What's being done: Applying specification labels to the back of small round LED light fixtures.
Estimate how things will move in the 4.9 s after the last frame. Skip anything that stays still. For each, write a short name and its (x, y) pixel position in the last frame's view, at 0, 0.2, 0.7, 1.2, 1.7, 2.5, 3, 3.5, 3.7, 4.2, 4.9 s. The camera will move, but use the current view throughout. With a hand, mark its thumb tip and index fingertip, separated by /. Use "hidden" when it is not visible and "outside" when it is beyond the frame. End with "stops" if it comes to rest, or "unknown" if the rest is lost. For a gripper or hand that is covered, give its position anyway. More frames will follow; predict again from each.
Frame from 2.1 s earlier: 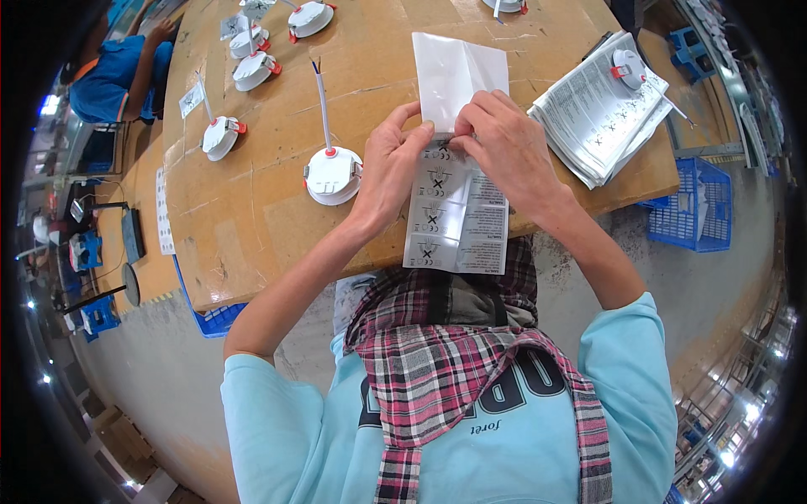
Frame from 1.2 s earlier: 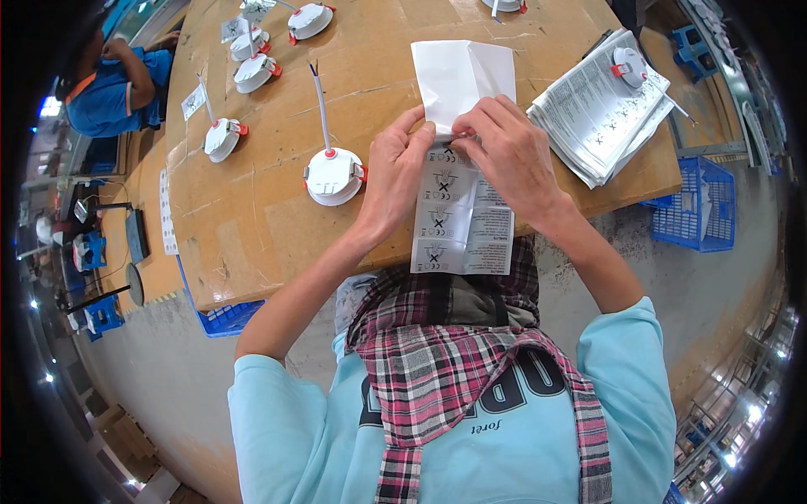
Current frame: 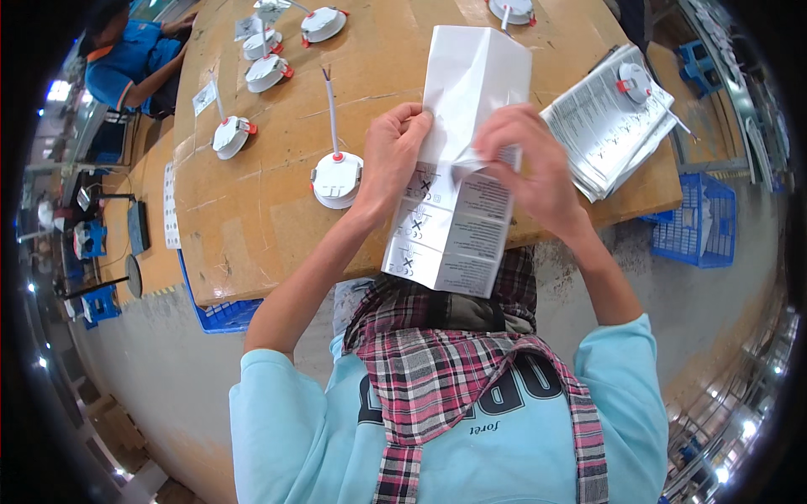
silver specification label: (483, 163) (604, 110) (499, 169) (407, 143) (372, 143) (426, 20) (351, 48) (388, 35) (393, 32) (308, 181) (338, 112)
round white LED fixture with cable and red clips: (338, 179) (338, 179) (338, 179) (338, 179) (338, 179) (351, 179) (358, 193) (357, 189) (355, 181) (350, 177) (342, 172)
left hand: (429, 114)/(441, 118) (418, 108)/(426, 111) (487, 168)/(464, 119) (363, 155)/(368, 146) (270, 176)/(307, 122) (374, 196)/(338, 145) (381, 217)/(338, 150) (381, 215)/(335, 150) (380, 201)/(332, 145) (198, 212)/(252, 106) (312, 119)/(313, 122)
right hand: (493, 156)/(501, 148) (649, 122)/(638, 101) (497, 135)/(504, 103) (453, 143)/(459, 135) (392, 138)/(408, 136) (435, 66)/(435, 54) (353, 94)/(390, 48) (357, 81)/(389, 46) (391, 59)/(410, 35) (348, 147)/(349, 135) (364, 97)/(378, 89)

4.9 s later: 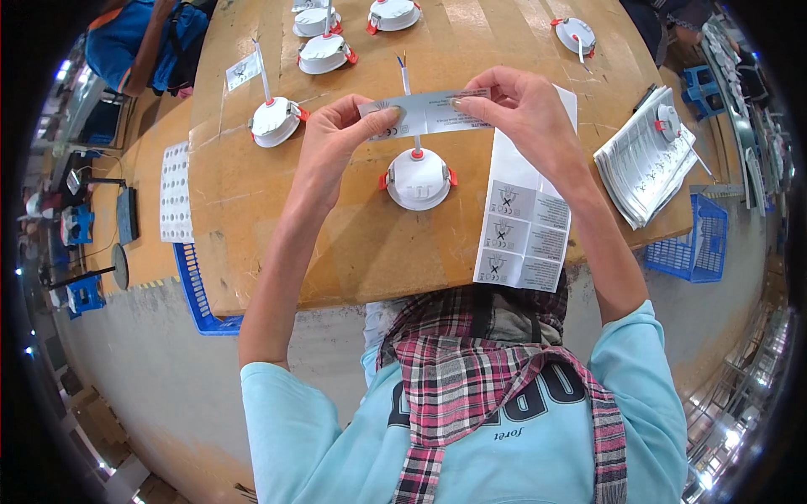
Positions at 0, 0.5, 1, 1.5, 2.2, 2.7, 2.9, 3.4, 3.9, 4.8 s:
silver specification label: (424, 113) (412, 105) (411, 104) (412, 106) (443, 98) (451, 102) (447, 100) (448, 100) (448, 108) (429, 111)
left hand: (392, 116)/(387, 120) (379, 101)/(383, 102) (375, 100)/(386, 100) (378, 100)/(391, 97) (399, 128)/(365, 95) (438, 190)/(420, 139) unknown
right hand: (463, 104)/(468, 98) (448, 95)/(451, 92) (445, 95)/(448, 89) (447, 94)/(456, 78) (436, 84)/(447, 97) (458, 80)/(454, 94) (452, 88)/(456, 90) (448, 96)/(455, 103) (454, 92)/(462, 92) (455, 106)/(458, 100)

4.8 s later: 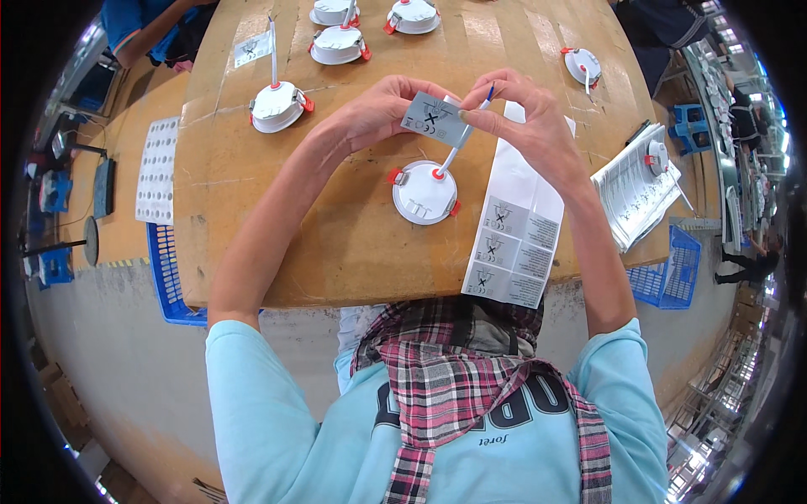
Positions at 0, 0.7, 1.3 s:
left hand: (437, 112)/(454, 106) (424, 98)/(431, 103) (466, 119)/(474, 117)

